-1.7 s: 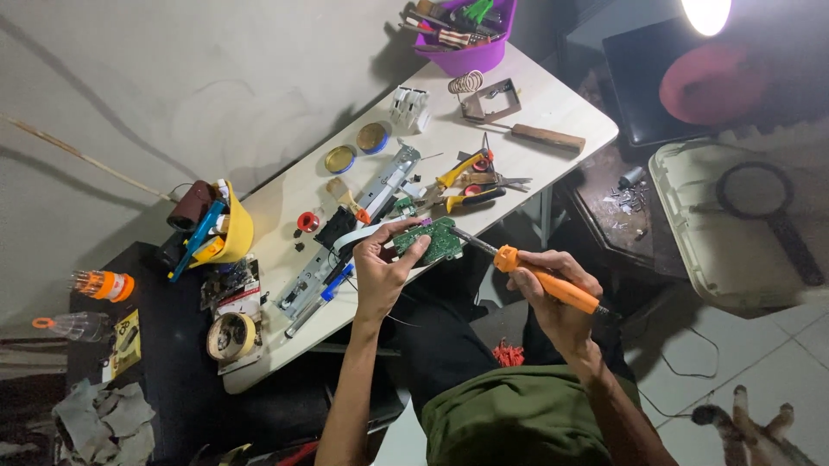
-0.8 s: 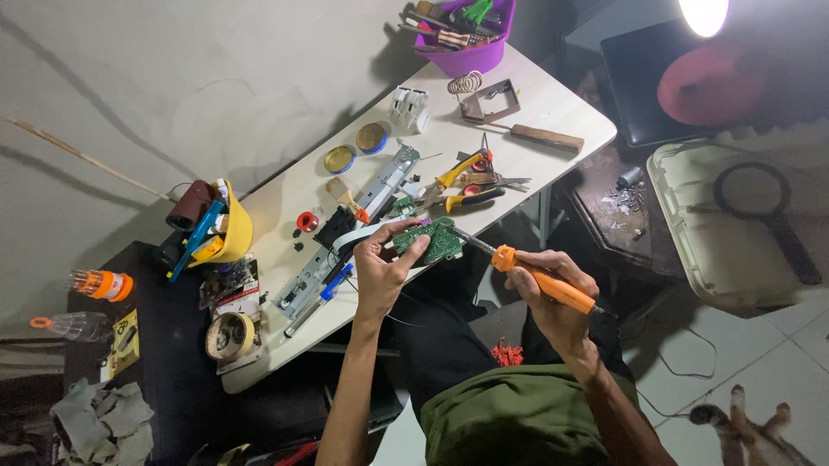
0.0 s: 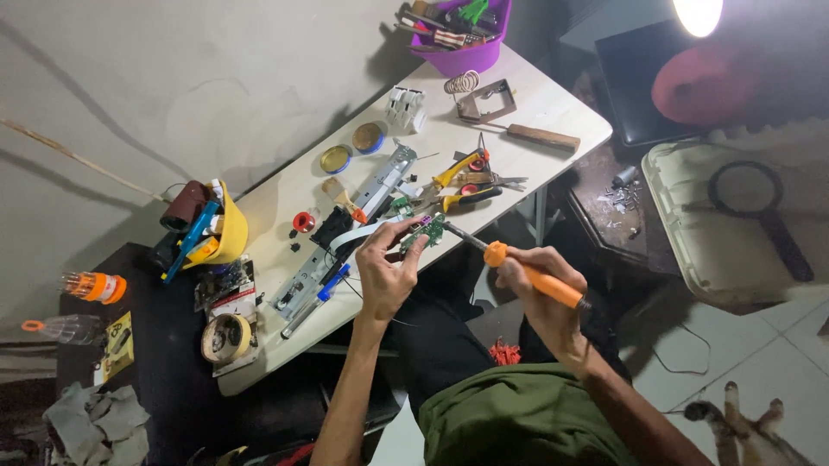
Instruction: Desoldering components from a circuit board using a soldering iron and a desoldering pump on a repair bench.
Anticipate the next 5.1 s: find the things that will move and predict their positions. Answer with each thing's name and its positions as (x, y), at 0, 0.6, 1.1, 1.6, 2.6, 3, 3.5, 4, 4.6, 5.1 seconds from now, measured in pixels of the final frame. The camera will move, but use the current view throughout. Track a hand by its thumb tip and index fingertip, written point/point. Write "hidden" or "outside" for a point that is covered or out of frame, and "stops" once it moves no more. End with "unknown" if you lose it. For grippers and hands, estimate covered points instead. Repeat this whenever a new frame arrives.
green circuit board: (425, 233) (407, 234) (400, 228) (408, 226) (397, 227) (398, 230) (407, 226) (387, 159) (313, 110) (355, 130)
orange-handled soldering iron: (517, 265) (507, 256) (502, 258) (497, 275) (502, 248) (500, 255) (492, 276) (566, 251) (565, 253) (574, 248)
left hand: (427, 235)/(419, 216) (418, 234)/(418, 215) (415, 228)/(412, 210) (409, 230)/(404, 209) (410, 228)/(407, 210) (406, 235)/(404, 217) (406, 231)/(399, 209) (381, 161)/(369, 137) (305, 114)/(285, 85) (351, 130)/(327, 87)
right hand: (504, 263)/(506, 251) (512, 248)/(503, 251) (495, 254)/(495, 245) (480, 280)/(481, 264) (503, 240)/(497, 243) (496, 251)/(494, 241) (475, 274)/(482, 259) (559, 248)/(558, 235) (562, 245)/(560, 236) (571, 242)/(569, 228)

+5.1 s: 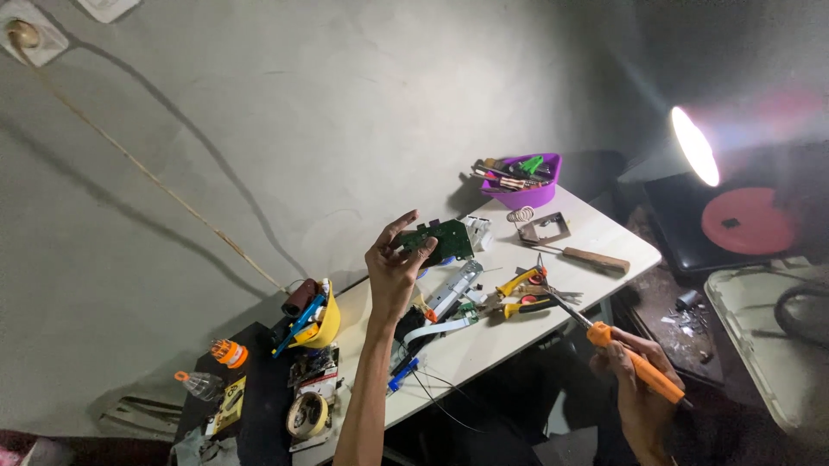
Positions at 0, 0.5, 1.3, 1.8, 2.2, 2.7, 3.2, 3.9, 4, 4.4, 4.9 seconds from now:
green circuit board: (435, 242) (466, 280) (494, 327) (509, 341) (511, 348) (488, 333) (517, 351) (523, 362) (525, 364) (500, 336) (475, 304)
orange-handled soldering iron: (619, 349) (615, 346) (598, 346) (597, 345) (584, 348) (578, 350) (571, 350) (574, 345) (573, 346) (579, 343) (577, 368)
left hand: (433, 242)/(420, 215) (467, 275)/(455, 243) (494, 320)/(479, 288) (510, 334)/(496, 303) (512, 342)/(497, 312) (483, 333)/(472, 316) (512, 352)/(515, 345) (495, 380)/(510, 358) (511, 382)/(510, 363) (490, 348)/(489, 349) (473, 321)/(468, 314)
right hand: (615, 343)/(614, 331) (612, 343)/(608, 325) (583, 344)/(583, 330) (574, 346)/(578, 328) (554, 353)/(564, 330) (553, 357)/(561, 332) (558, 353)/(557, 334) (547, 360)/(560, 329) (544, 360)/(555, 328) (568, 346)/(573, 314) (556, 370)/(564, 348)

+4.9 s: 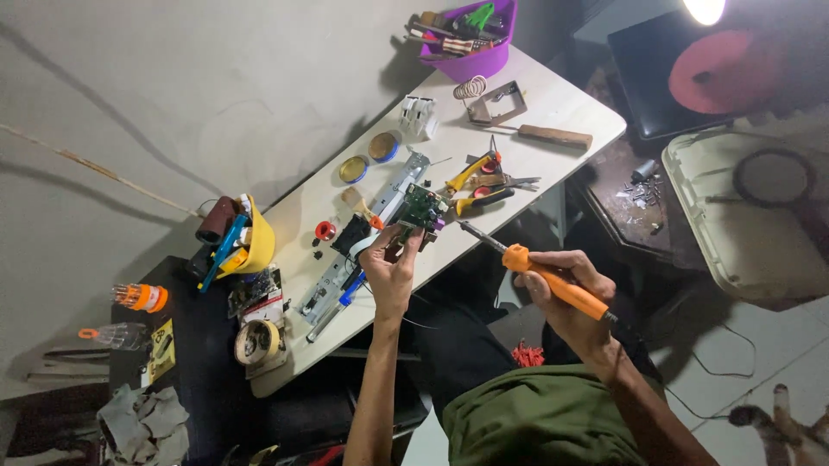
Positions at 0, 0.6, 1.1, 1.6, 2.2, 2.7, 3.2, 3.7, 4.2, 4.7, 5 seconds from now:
orange-handled soldering iron: (539, 272) (526, 274) (523, 274) (522, 274) (522, 275) (521, 276) (521, 276) (521, 276) (520, 276) (518, 260) (505, 276)
left hand: (421, 231)/(415, 223) (426, 237)/(419, 227) (427, 241)/(418, 231) (430, 239)/(421, 232) (430, 240)/(423, 236) (433, 241)/(426, 239) (432, 242)/(425, 241) (429, 241)/(423, 240) (426, 244)/(424, 243) (426, 235)/(422, 228) (418, 232)/(409, 229)
right hand: (516, 277)/(524, 252) (513, 279)/(517, 261) (507, 280)/(513, 261) (506, 276)/(511, 261) (504, 280)/(510, 262) (507, 279)/(511, 261) (504, 280)/(508, 261) (502, 280)/(507, 262) (505, 279)/(510, 261) (513, 258)/(508, 248) (494, 285)/(487, 262)

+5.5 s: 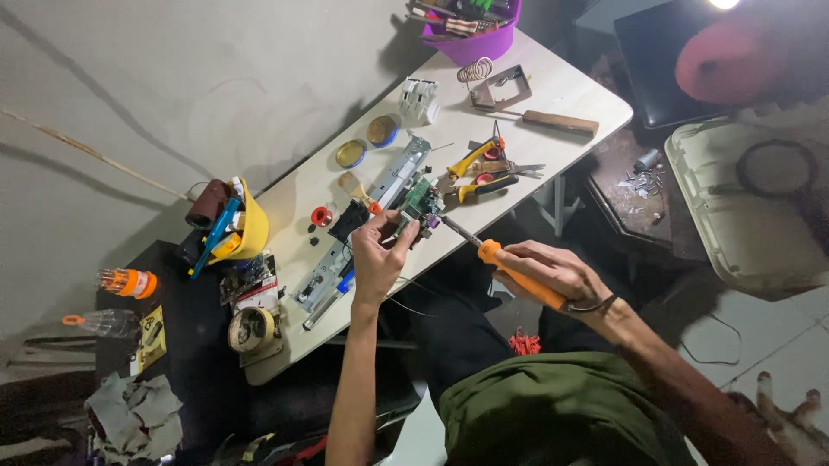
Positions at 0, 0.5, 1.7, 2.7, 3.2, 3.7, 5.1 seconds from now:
green circuit board: (418, 206) (413, 206) (375, 159) (307, 74) (302, 36) (319, 66) (483, 258)
orange-handled soldering iron: (510, 267) (509, 250) (549, 243) (558, 245) (561, 242) (558, 243) (549, 241)
left hand: (419, 221)/(413, 222) (413, 222)/(407, 224) (378, 177)/(376, 176) (330, 102)/(325, 98) (329, 70)/(324, 64) (340, 97)/(336, 93) (467, 273)/(483, 259)
right hand: (508, 275)/(495, 257) (493, 259)/(496, 241) (536, 240)/(535, 230) (555, 244)/(551, 233) (556, 240)/(553, 227) (554, 242)/(551, 229) (516, 267)/(530, 235)

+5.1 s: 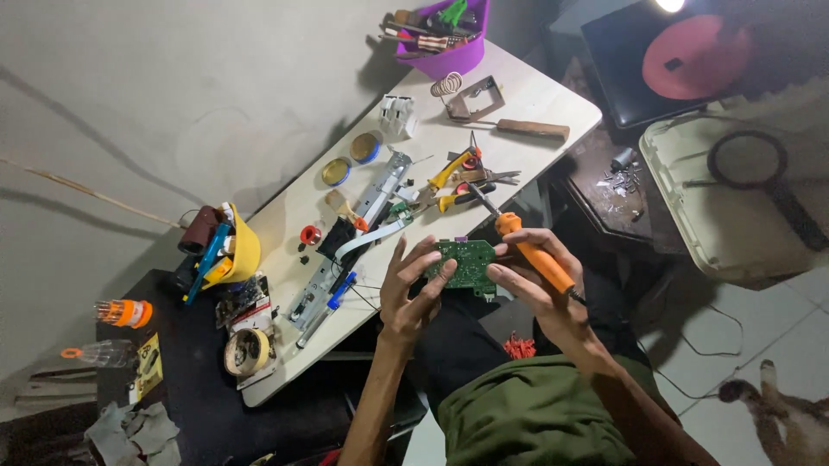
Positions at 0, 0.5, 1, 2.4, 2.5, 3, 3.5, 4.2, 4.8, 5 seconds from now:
green circuit board: (461, 264) (463, 267) (457, 258) (427, 247) (426, 248) (426, 247) (422, 247) (414, 248) (386, 184) (360, 158)
orange-handled soldering iron: (525, 243) (528, 239) (530, 231) (505, 268) (505, 269) (503, 269) (503, 264) (538, 242) (546, 242) (549, 241)
left hand: (444, 279)/(460, 265) (432, 280)/(444, 241) (441, 255)/(440, 242) (416, 245)/(411, 237) (416, 246)/(412, 237) (410, 250)/(405, 239) (417, 248)/(410, 238) (400, 246)/(398, 240) (362, 190)/(366, 179) (331, 167)/(333, 149)
right hand: (495, 271)/(507, 239) (495, 268)/(509, 235) (520, 241)/(519, 207) (502, 269)/(496, 258) (500, 268)/(497, 259) (496, 269)/(492, 260) (500, 262)/(494, 255) (548, 236)/(533, 222) (551, 239)/(541, 227) (554, 239)/(543, 225)

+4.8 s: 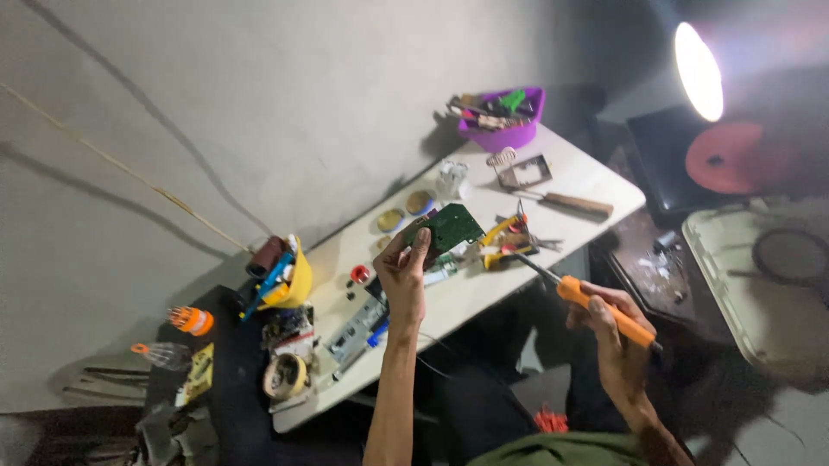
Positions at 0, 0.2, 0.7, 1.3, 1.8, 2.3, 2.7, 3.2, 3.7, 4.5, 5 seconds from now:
green circuit board: (447, 230) (430, 205) (430, 213) (471, 266) (474, 271) (471, 273) (471, 274) (471, 273) (471, 274) (472, 283) (473, 292)
orange-handled soldering iron: (588, 302) (591, 302) (591, 305) (567, 331) (561, 330) (556, 331) (558, 330) (558, 330) (562, 320) (561, 315) (559, 322)
left hand: (427, 233)/(430, 224) (406, 209)/(408, 196) (406, 218)/(418, 219) (458, 265)/(456, 253) (460, 271)/(461, 261) (459, 273)/(457, 262) (457, 276)/(455, 267) (458, 276)/(457, 267) (465, 275)/(460, 263) (469, 292)/(466, 277) (474, 298)/(469, 284)
right hand: (594, 299)/(583, 288) (596, 300)/(586, 287) (593, 307)/(586, 289) (548, 335)/(554, 310) (546, 336)/(549, 310) (542, 334)/(546, 313) (544, 334)/(541, 311) (544, 332)/(541, 311) (549, 319)/(543, 303) (567, 310)/(553, 302) (566, 313)/(554, 302)

